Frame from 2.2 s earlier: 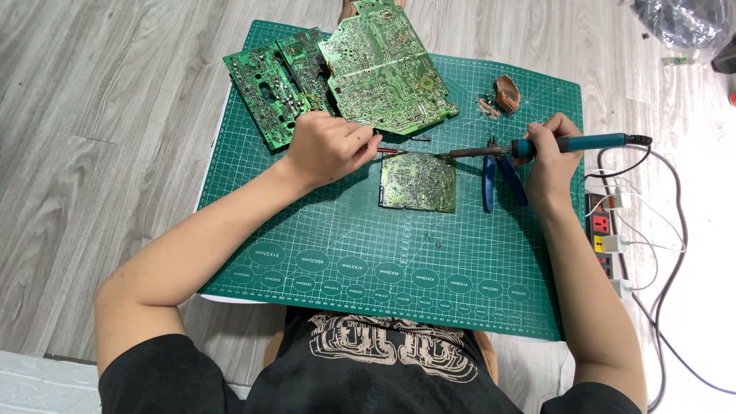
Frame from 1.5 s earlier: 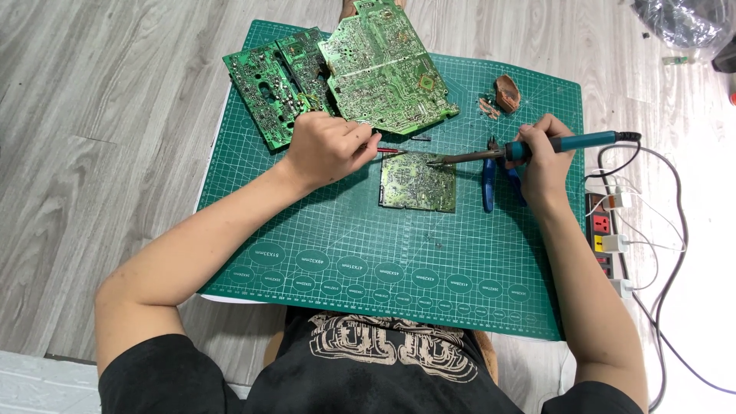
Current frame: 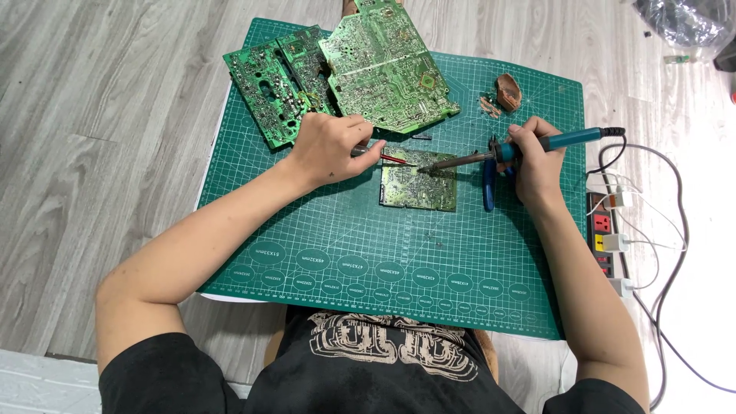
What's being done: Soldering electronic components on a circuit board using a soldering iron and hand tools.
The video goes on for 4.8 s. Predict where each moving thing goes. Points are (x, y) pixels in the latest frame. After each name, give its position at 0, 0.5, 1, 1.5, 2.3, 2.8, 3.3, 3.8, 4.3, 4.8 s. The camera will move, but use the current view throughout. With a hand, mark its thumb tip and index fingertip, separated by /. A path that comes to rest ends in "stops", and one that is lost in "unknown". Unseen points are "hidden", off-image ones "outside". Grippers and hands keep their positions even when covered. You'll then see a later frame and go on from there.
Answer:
left hand: (383, 139)/(355, 148) (381, 135)/(352, 150) (381, 135)/(352, 151) (381, 133)/(351, 151) (388, 159)/(362, 153) (386, 159)/(381, 145) (377, 156)/(385, 140) (374, 155)/(388, 137) (379, 156)/(387, 140) (386, 155)/(387, 138)

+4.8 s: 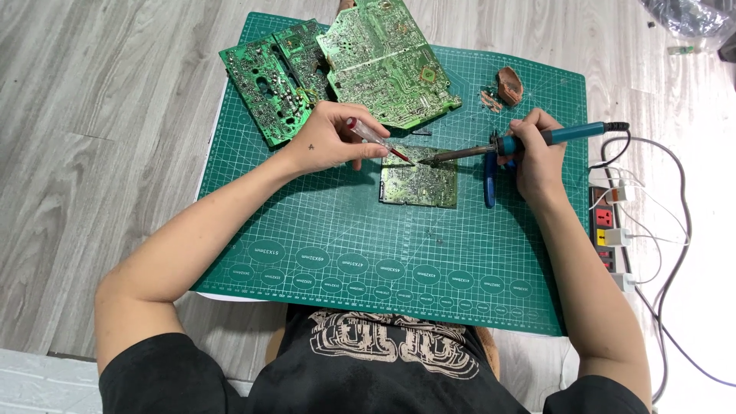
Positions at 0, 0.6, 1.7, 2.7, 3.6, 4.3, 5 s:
right hand: (513, 120)/(520, 140) (514, 119)/(519, 139) (507, 142)/(510, 138) (514, 146)/(516, 144) stops

